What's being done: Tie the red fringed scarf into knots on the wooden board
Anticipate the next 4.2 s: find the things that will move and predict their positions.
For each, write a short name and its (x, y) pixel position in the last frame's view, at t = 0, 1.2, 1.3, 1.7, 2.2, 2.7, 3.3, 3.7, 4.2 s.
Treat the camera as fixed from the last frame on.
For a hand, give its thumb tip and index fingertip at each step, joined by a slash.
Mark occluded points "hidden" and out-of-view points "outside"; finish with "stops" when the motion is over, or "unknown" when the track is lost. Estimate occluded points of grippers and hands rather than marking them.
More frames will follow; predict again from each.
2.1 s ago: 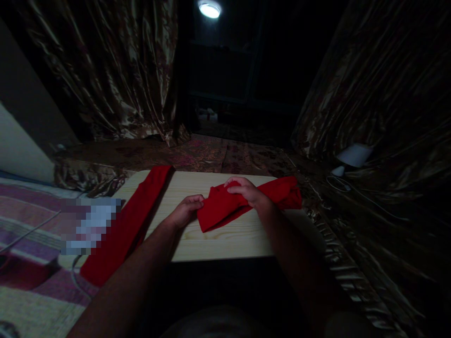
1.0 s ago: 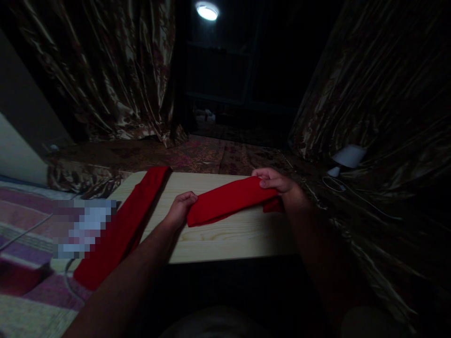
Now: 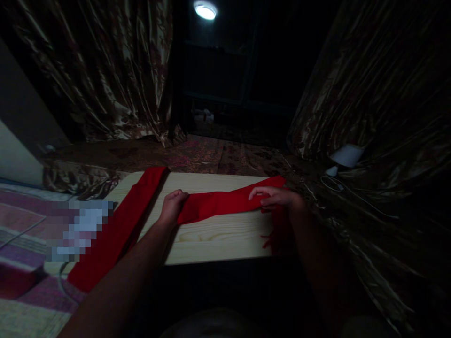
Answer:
red fringed scarf: (233, 201) (229, 205) (230, 205) (231, 209) (231, 215) (230, 209) stops
left hand: (190, 195)/(182, 201) (195, 201)/(192, 193) (194, 200)/(193, 194) (197, 201)/(192, 203) (195, 204)/(194, 200) (196, 206)/(193, 208) (193, 200)/(185, 205) (193, 198)/(185, 206) (188, 196)/(178, 202)

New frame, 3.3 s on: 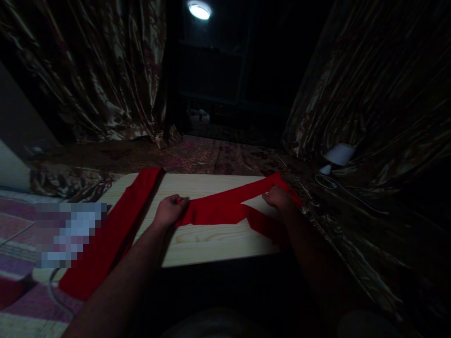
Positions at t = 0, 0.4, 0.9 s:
right hand: (263, 194)/(270, 194) (245, 210)/(248, 214) (250, 213)/(247, 208)

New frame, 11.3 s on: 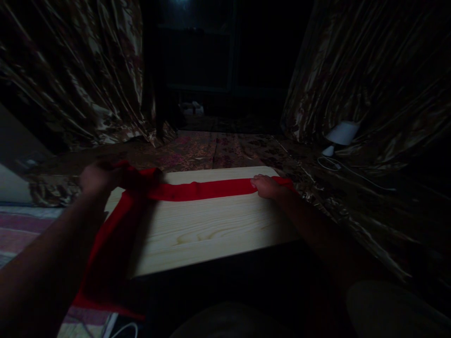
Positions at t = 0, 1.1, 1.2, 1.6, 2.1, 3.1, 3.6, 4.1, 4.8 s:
red fringed scarf: (197, 191) (208, 186) (207, 185) (208, 185) (213, 184) (220, 178) (221, 179) (223, 184) (220, 183)
right hand: (260, 188)/(253, 188) (247, 186)/(242, 185) (243, 186)/(238, 185) (258, 181)/(255, 180) (276, 183)/(269, 172) (277, 165)/(274, 161) (282, 169)/(283, 163) unknown

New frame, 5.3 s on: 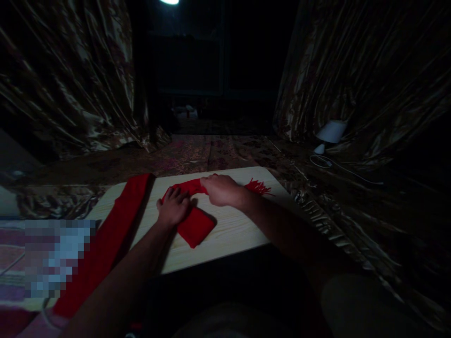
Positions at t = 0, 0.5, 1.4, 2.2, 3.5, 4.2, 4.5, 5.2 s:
red fringed scarf: (197, 193) (204, 197) (198, 216) (183, 235) (173, 238) (174, 237) (201, 194) (202, 200)
left hand: (187, 199)/(189, 192) (179, 200)/(184, 201) (191, 207)/(188, 201) stops
right hand: (210, 191)/(204, 187) (177, 231)/(176, 216) (173, 317)/(153, 301) (192, 237)/(180, 234) (179, 237)/(170, 233) (182, 241)/(173, 235) (229, 179)/(226, 175) (228, 185)/(226, 185)

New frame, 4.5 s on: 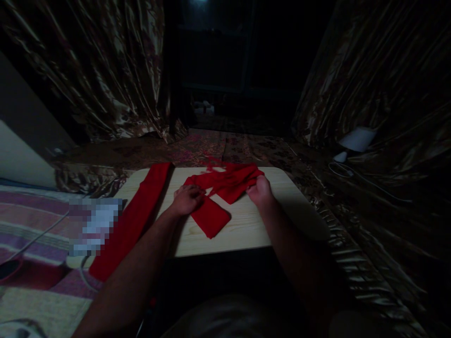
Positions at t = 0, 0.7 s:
right hand: (247, 176)/(244, 172) (244, 183)/(243, 182)

